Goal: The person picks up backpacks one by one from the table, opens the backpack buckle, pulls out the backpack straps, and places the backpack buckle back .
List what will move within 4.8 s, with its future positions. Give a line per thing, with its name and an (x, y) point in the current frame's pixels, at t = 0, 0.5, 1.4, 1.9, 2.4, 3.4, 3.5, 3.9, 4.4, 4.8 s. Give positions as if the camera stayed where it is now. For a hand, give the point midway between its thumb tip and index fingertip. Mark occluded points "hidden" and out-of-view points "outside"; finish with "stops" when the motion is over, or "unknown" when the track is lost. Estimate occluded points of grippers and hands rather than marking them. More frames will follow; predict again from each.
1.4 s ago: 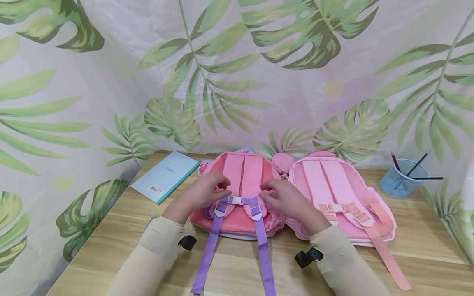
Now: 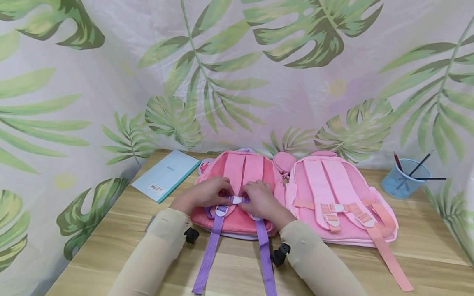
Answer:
right hand: (231, 200) (232, 201) (235, 197) (235, 192) (238, 191) (242, 199) (242, 199) (241, 199) (233, 197) (229, 196)

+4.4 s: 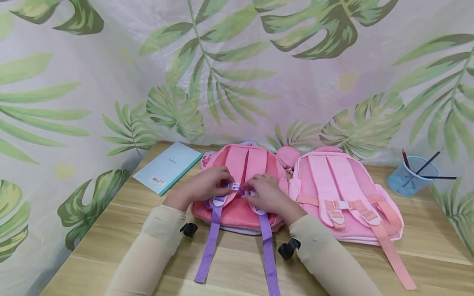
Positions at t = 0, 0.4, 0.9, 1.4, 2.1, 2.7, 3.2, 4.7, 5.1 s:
left hand: (225, 189) (224, 187) (223, 184) stops
right hand: (235, 192) (232, 191) (231, 187) (231, 182) (230, 177) stops

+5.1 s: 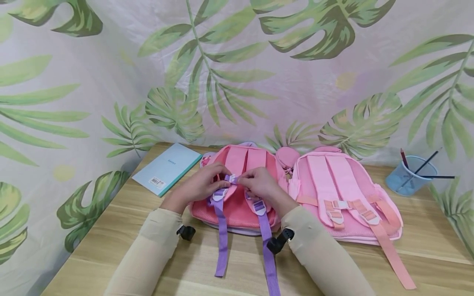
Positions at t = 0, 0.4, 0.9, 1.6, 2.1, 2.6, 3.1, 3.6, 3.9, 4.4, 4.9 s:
left hand: (222, 181) (223, 182) (223, 181) (223, 182) (223, 184) (223, 186) (223, 189) (223, 192) (224, 188) (226, 180) (224, 178)

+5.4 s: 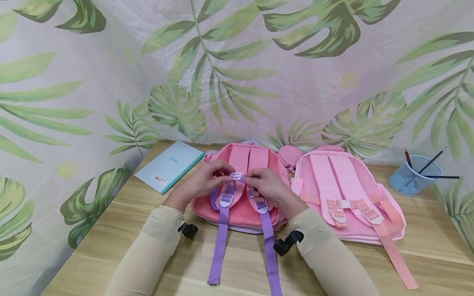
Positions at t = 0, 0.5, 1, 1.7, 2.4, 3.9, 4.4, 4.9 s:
left hand: (225, 176) (227, 176) (227, 176) (227, 176) (228, 177) (230, 186) (229, 187) (229, 190)

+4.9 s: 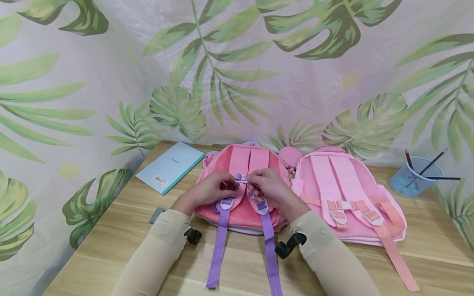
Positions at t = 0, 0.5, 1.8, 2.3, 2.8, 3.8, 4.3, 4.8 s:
left hand: (230, 191) (230, 192) (231, 176) stops

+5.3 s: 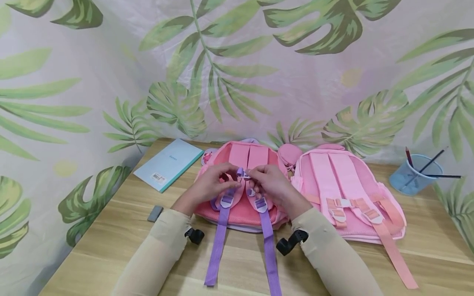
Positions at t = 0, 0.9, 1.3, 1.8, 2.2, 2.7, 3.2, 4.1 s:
left hand: (233, 179) (233, 190) (232, 191) (232, 191) (232, 191) (233, 180) (237, 169) (237, 170)

